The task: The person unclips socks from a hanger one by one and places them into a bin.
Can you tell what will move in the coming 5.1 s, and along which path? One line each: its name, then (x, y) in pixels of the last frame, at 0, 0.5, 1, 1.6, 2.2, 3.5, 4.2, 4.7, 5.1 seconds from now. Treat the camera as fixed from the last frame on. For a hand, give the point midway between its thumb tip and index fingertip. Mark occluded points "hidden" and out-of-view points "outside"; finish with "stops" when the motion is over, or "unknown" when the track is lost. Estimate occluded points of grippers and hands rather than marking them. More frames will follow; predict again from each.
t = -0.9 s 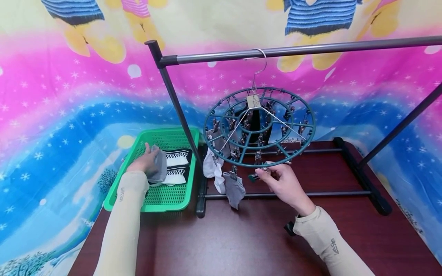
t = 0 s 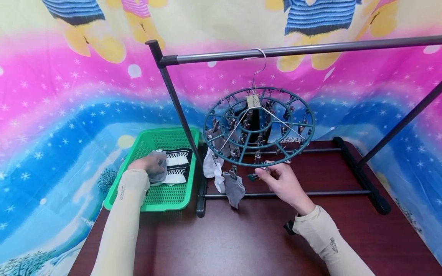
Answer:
gray sock: (234, 189) (234, 189) (234, 189) (234, 189) (234, 189) (255, 194) (232, 203) (232, 205) (228, 205)
left hand: (166, 168) (176, 167) (182, 201) (178, 203) (179, 202) (252, 188) (228, 197) (225, 200) (221, 200)
right hand: (264, 178) (265, 178) (265, 178) (278, 175) (286, 170) (283, 172) (282, 171) (267, 189) (241, 179)

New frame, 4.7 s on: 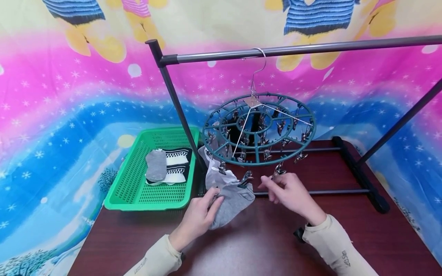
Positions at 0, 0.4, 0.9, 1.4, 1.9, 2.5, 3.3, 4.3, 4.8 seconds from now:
gray sock: (232, 203) (228, 203) (225, 203) (226, 204) (215, 212) (193, 197) (159, 159) (178, 164) (177, 164)
left hand: (225, 199) (221, 198) (219, 199) (218, 199) (216, 202) (192, 184) (167, 153) (181, 158) (176, 161)
right hand: (267, 187) (241, 177) (233, 178) (236, 178) (239, 175) (242, 178) (242, 177) (244, 179) (245, 179)

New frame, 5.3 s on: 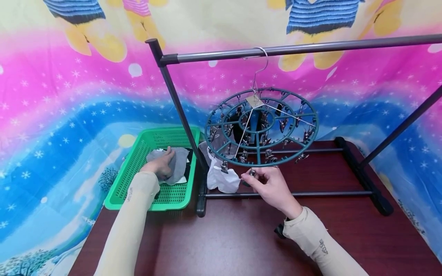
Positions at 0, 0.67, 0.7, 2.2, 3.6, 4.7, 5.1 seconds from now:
white sock: (224, 178) (224, 178) (224, 178) (224, 178) (224, 178) (224, 178) (241, 186)
left hand: (173, 162) (176, 163) (176, 163) (173, 199) (172, 199) (216, 190) (237, 187)
right hand: (247, 181) (247, 181) (247, 181) (243, 178) (249, 177) (270, 172) (272, 172)

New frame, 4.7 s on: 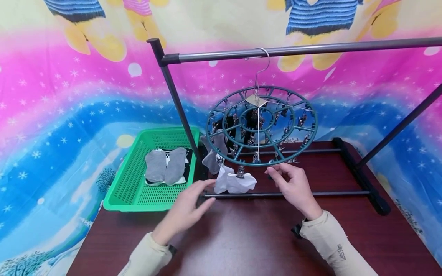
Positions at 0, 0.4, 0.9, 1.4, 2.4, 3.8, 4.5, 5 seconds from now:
white sock: (235, 182) (243, 185) (226, 207) (227, 206) (224, 207) (223, 213) (198, 199) (188, 190)
left hand: (216, 190) (237, 186) (225, 190) (223, 195) (220, 198) (221, 200) (188, 182) (186, 176)
right hand: (270, 172) (271, 172) (273, 171) (259, 199) (237, 182) (243, 180) stops

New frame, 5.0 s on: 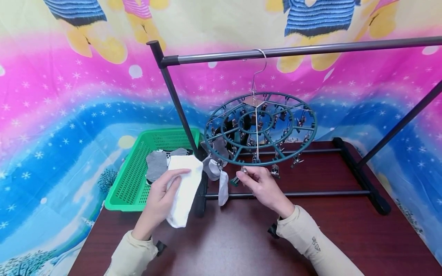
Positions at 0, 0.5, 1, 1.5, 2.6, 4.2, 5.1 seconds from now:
white sock: (184, 189) (167, 158) (161, 138) (173, 139) (174, 154) stops
left hand: (186, 176) (167, 152) (161, 134) (172, 133) (167, 151) (164, 168) (173, 154)

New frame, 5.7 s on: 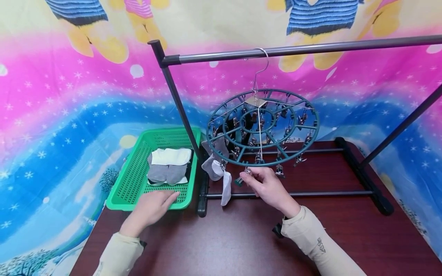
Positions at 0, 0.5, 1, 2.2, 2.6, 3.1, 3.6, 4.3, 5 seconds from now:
white sock: (226, 185) (226, 185) (226, 185) (226, 185) (226, 185) (226, 185) (254, 195) (241, 198) (231, 212)
left hand: (178, 198) (173, 203) (172, 203) (173, 202) (182, 196) (239, 195) (254, 187) (255, 191) (241, 191)
right hand: (246, 181) (249, 181) (263, 180) (285, 173) (285, 173) (283, 173) stops

